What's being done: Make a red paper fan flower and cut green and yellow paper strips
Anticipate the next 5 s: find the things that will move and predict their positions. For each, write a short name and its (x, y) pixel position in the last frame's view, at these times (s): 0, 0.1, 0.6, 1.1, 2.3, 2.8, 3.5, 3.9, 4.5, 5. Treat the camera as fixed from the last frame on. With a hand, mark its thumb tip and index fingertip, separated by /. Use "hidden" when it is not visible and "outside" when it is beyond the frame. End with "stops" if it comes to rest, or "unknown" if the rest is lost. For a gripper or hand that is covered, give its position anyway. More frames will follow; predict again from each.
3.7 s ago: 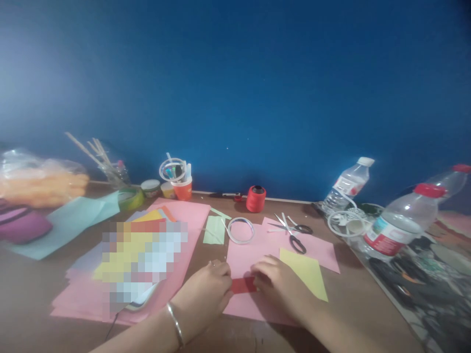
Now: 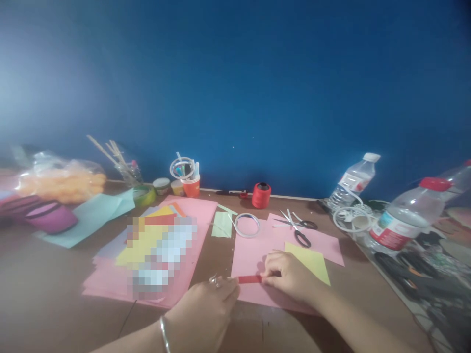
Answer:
red paper with light green edge strips: (249, 279) (248, 280) (248, 279) (247, 278) (251, 276) (252, 266) (245, 263) (245, 265) (248, 268) (252, 273)
left hand: (227, 320)/(238, 303) (220, 329)/(243, 295) (218, 303)/(237, 290) (233, 276)/(240, 279) (246, 273)/(247, 290) (245, 264)/(246, 274) (240, 267)/(248, 266) (242, 270)/(248, 266) (249, 267)/(250, 272) (253, 277)/(251, 272)
right hand: (263, 277)/(268, 287) (264, 278)/(268, 287) (266, 275)/(266, 281) (261, 278)/(255, 281) (255, 272)/(258, 290) (263, 256)/(266, 276) (257, 258)/(258, 266) (259, 258)/(263, 271) (255, 262)/(253, 268) (253, 264)/(252, 265)

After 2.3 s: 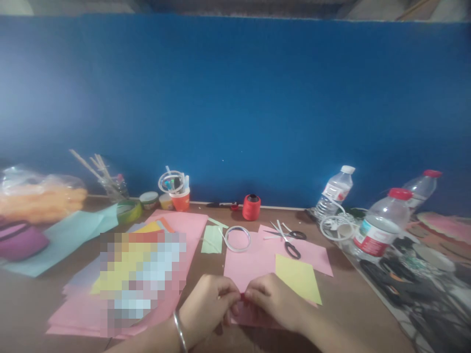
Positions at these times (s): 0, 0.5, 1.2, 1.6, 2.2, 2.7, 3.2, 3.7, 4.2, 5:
red paper with light green edge strips: (242, 296) (243, 284) (236, 282) (236, 283) (239, 286) (243, 292) (240, 292) (241, 285) (239, 283) (240, 275)
left hand: (237, 293)/(238, 313) (236, 283)/(237, 293) (231, 286)/(239, 285) (233, 290)/(239, 285) (240, 285)/(241, 291) (244, 297)/(242, 291) (239, 283)/(242, 291) (235, 281)/(239, 270) (242, 305)/(243, 285) (222, 266)/(224, 275)
right hand: (246, 291)/(250, 311) (254, 273)/(258, 295) (249, 275)/(250, 284) (250, 274)/(255, 289) (246, 279)/(244, 287) (243, 282)/(243, 284) (245, 283)/(242, 284) (246, 280)/(250, 290) (246, 283)/(246, 287) (260, 272)/(263, 281)

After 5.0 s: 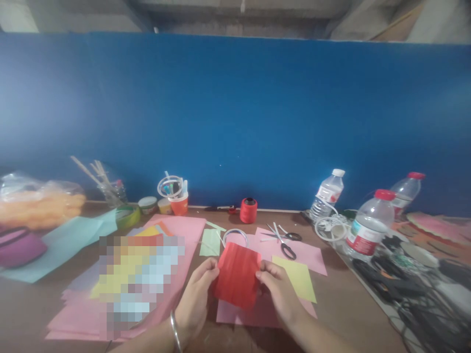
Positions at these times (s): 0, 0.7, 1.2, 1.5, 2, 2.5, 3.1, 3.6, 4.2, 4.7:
red paper with light green edge strips: (238, 276) (233, 263) (236, 276) (236, 276) (237, 275) (237, 274) (236, 275) stops
left hand: (220, 267)/(222, 276) (227, 278)/(230, 284) (230, 292)/(229, 302) (228, 291)/(233, 298) (228, 284)/(232, 294) (226, 292)/(231, 298) (212, 301)/(218, 303) (209, 303)/(218, 308) (220, 288)/(224, 290) (222, 295)/(223, 302)
right hand: (257, 272)/(260, 281) (253, 277)/(254, 260) (246, 294)/(244, 295) (246, 294)/(243, 293) (251, 284)/(249, 290) (244, 290)/(240, 296) (258, 289)/(256, 298) (258, 294)/(266, 302) (248, 292)/(248, 295) (248, 299)/(247, 299)

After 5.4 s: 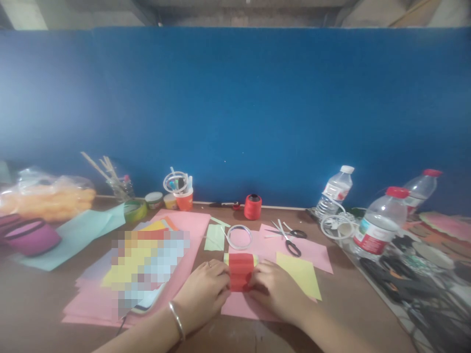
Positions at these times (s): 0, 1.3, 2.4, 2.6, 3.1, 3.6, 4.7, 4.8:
red paper with light green edge strips: (241, 272) (241, 268) (244, 294) (245, 287) (243, 299) (240, 297) (246, 294) (247, 292)
left hand: (226, 286)/(228, 292) (229, 282)/(229, 290) (228, 275)/(239, 271) (227, 274)/(237, 267) (235, 279)/(237, 273) (235, 280)/(239, 278) (233, 271)/(237, 273) (232, 268)/(236, 270)
right hand: (250, 292)/(248, 291) (252, 282)/(249, 286) (256, 273)/(248, 273) (257, 270)/(248, 266) (257, 286)/(246, 286) (247, 282)/(244, 280) (258, 265)/(256, 273) (259, 263)/(258, 272)

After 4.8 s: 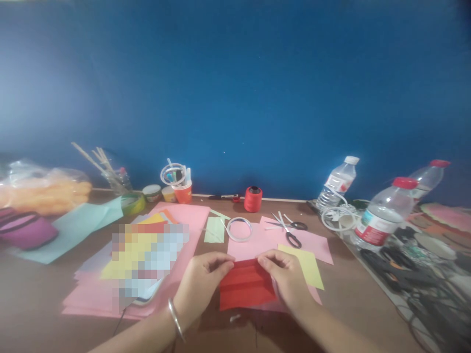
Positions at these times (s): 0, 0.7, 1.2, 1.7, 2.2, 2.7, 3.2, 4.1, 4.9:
red paper with light green edge strips: (247, 284) (247, 290) (246, 291) (248, 294) (249, 293) (248, 291) (243, 284) (243, 268) (244, 271)
left hand: (231, 261)/(235, 262) (228, 270)/(233, 278) (223, 289)/(234, 288) (236, 296)/(240, 284) (230, 301)/(228, 292) (233, 282)/(235, 286) (231, 266)/(236, 272) (229, 276)/(234, 283) (231, 275)/(235, 283)
right hand: (259, 256)/(258, 264) (255, 271)/(252, 277) (261, 270)/(254, 277) (253, 280)/(251, 286) (268, 275)/(271, 285) (258, 273)/(259, 285) (258, 266)/(256, 273) (262, 274)/(262, 282) (265, 277)/(259, 284)

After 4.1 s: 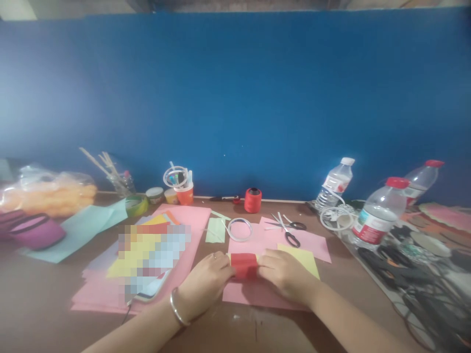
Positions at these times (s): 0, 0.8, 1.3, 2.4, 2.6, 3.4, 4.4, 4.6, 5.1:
left hand: (230, 273)/(235, 280) (231, 273)/(235, 280) (227, 271)/(232, 280) (230, 273)/(239, 275) (232, 273)/(236, 277) (233, 275)/(235, 280) (235, 272)/(240, 280) (232, 273)/(242, 276) (237, 278)/(247, 277)
right hand: (262, 271)/(262, 279) (265, 275)/(259, 281) (258, 271)/(255, 276) (259, 267)/(255, 271) (257, 268)/(255, 272) (259, 271)/(260, 271) (269, 272)/(262, 279) (269, 273)/(262, 278) (264, 270)/(268, 278)

